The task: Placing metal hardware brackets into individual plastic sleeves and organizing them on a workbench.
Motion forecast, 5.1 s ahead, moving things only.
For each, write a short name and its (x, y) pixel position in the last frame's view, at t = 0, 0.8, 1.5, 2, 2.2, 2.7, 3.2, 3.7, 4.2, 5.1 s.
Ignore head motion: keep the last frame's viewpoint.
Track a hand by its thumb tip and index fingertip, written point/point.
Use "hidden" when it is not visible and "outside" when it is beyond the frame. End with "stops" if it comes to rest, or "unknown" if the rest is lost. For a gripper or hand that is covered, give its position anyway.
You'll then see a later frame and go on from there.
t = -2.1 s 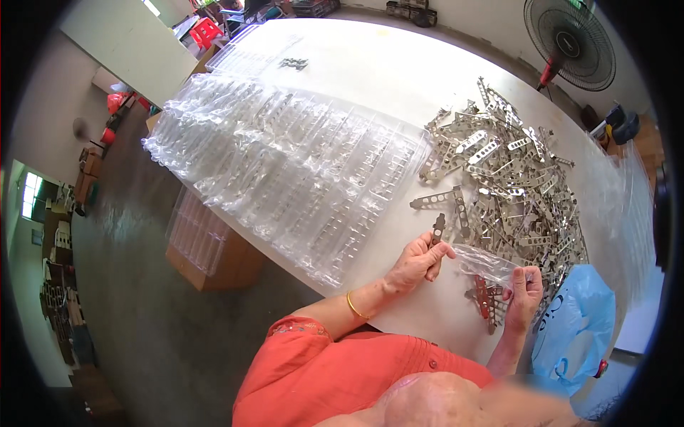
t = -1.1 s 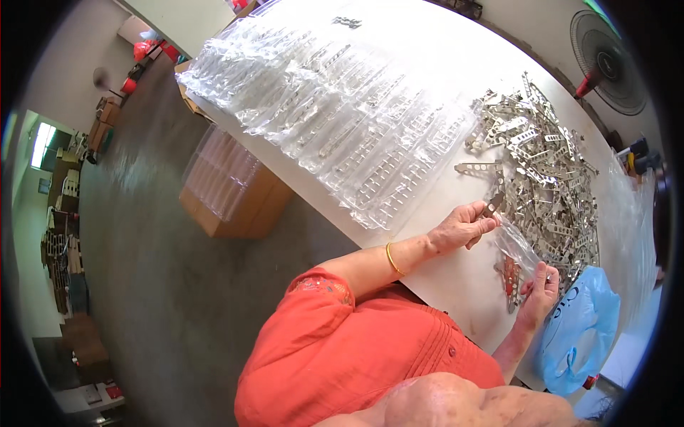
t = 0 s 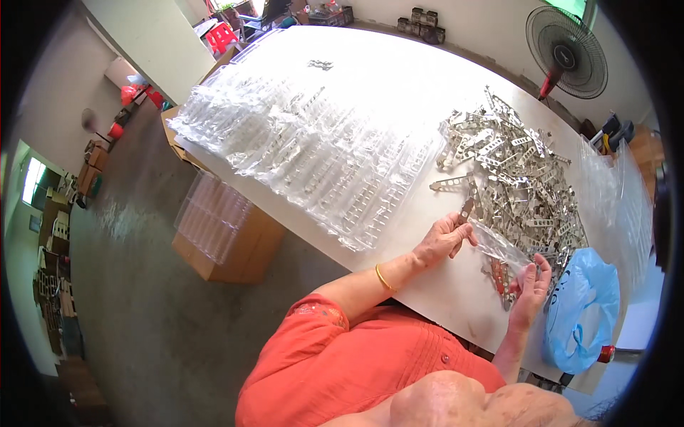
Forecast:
perforated metal bracket: (463, 218) (464, 220) (465, 223) (460, 224) (463, 227) (461, 230) (460, 233) (471, 231) (473, 248) (477, 257)
clear plastic sleeve: (500, 248) (503, 251) (506, 255) (502, 255) (500, 258) (505, 262) (503, 263) (508, 263) (503, 288) (529, 281)
left hand: (470, 225)/(471, 229) (471, 227)/(475, 230) (474, 232)/(477, 233) (468, 234)/(476, 230) (468, 236)/(477, 233) (468, 238)/(476, 235) (470, 241)/(474, 243) (477, 240)/(483, 239) (480, 255)/(487, 258) (483, 267)/(493, 263)
right hand: (535, 265)/(532, 261) (535, 269)/(534, 268) (541, 269)/(535, 269) (539, 269)/(534, 269) (530, 269)/(526, 270) (537, 272)/(533, 272) (542, 276)/(537, 273) (543, 273)/(539, 268) (506, 290)/(528, 260) (520, 291)/(519, 294)

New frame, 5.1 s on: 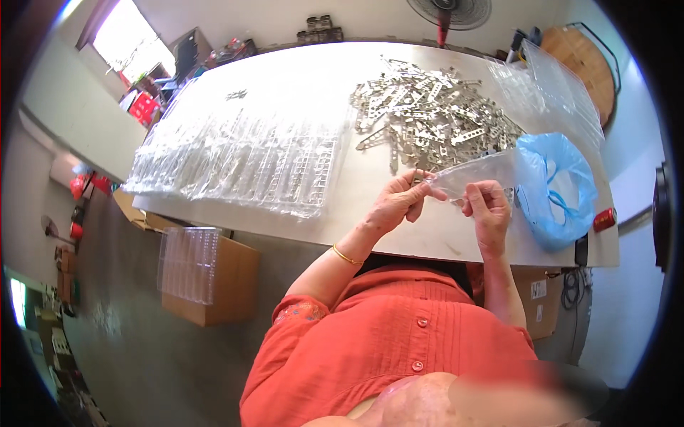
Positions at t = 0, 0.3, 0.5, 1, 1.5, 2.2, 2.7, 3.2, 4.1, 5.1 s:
perforated metal bracket: (418, 179) (402, 175) (406, 179) (403, 183) (397, 184) (408, 213) (409, 218) (411, 219) (408, 211) (409, 212)
clear plastic sleeve: (476, 175) (472, 172) (470, 174) (463, 176) (451, 181) (460, 179) (442, 189) (433, 201) (420, 206) (411, 214)
left hand: (427, 184)/(436, 178) (412, 178)/(417, 177) (414, 181)/(420, 180) (409, 184)/(419, 189) (408, 185)/(413, 189) (416, 217)/(419, 215) (409, 230)/(416, 207) (407, 222)/(415, 229) (406, 209)/(408, 214) (401, 208)/(405, 220)
right hand: (472, 188)/(474, 191) (468, 182)/(468, 188) (458, 185)/(459, 191) (451, 190)/(453, 195) (448, 194)/(449, 198) (465, 183)/(463, 191) (437, 201)/(440, 209) (425, 210)/(427, 214) (425, 210)/(423, 201) (562, 277)/(552, 174)

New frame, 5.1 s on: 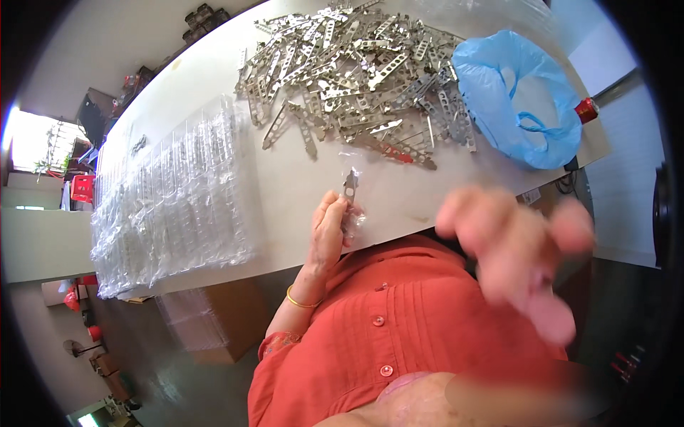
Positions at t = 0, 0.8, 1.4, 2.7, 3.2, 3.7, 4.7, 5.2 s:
perforated metal bracket: (348, 199) (349, 201) (348, 187) (359, 193) (353, 198) (365, 201) (371, 174) (366, 180)
clear plastic sleeve: (352, 201) (352, 200) (352, 187) (354, 189) (353, 198) (365, 201) (367, 179) (360, 183)
left hand: (338, 200)/(348, 210) (342, 199)/(353, 211) (339, 190)/(352, 201) (351, 195)/(354, 183) (344, 195)/(353, 195) (363, 201)/(368, 207) (351, 188)/(346, 193) (333, 189)/(333, 195)

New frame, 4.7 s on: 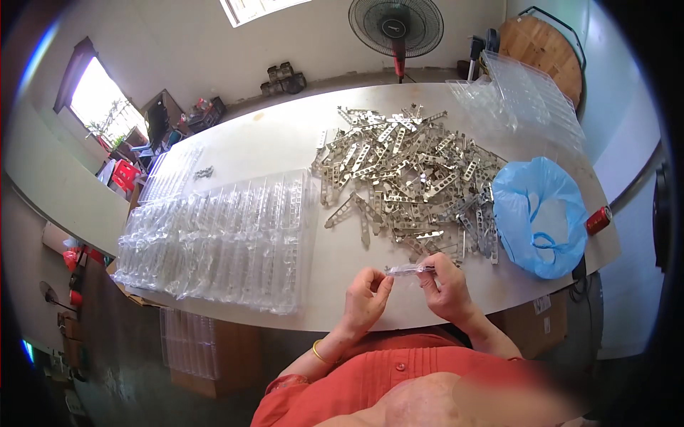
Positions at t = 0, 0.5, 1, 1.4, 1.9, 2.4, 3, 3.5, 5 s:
perforated metal bracket: (411, 270) (407, 274) (413, 274) (408, 279) (412, 277) (414, 266) (417, 272) (410, 276) (408, 289)
clear plastic sleeve: (407, 273) (401, 276) (402, 275) (397, 282) (399, 281) (405, 267) (408, 272) (404, 275) (406, 290)
left hand: (392, 278)/(386, 282) (377, 276)/(375, 281) (370, 277)/(370, 272) (371, 279)/(375, 273) (375, 282)/(376, 284) (363, 275)/(363, 276) (389, 285)/(385, 277) (385, 289)/(380, 286) (398, 294)/(395, 284)
right hand: (423, 272)/(427, 268) (421, 275)/(424, 270) (425, 275)/(428, 272) (418, 278)/(420, 275) (419, 278)/(422, 275) (432, 264)/(434, 262) (436, 267)/(435, 268) (433, 267)/(429, 268) (419, 290)/(425, 284)

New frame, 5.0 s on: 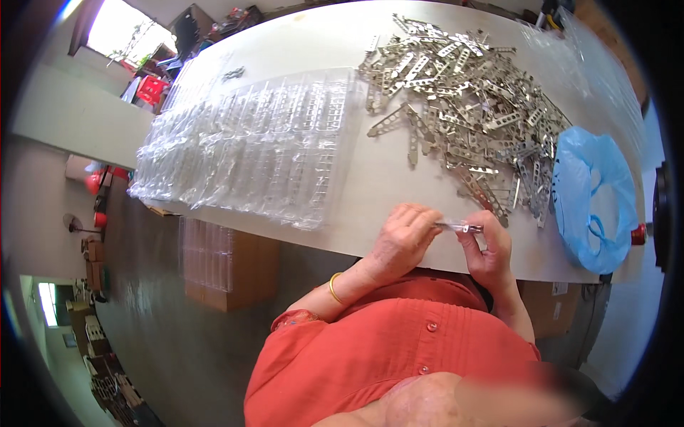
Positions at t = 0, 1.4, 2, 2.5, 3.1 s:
perforated metal bracket: (451, 226) (198, 107) (230, 90) (244, 106) (244, 105)
clear plastic sleeve: (449, 226) (199, 111) (230, 93) (243, 109) (243, 107)
left hand: (438, 229)/(438, 216) (204, 119)/(204, 119) (228, 105)/(228, 106) (238, 115)/(238, 114) (236, 115)/(238, 115)
right hand: (462, 230)/(471, 226) (428, 255)/(430, 251) (428, 247)/(430, 244) (430, 243)/(430, 240) (429, 243)/(430, 238)

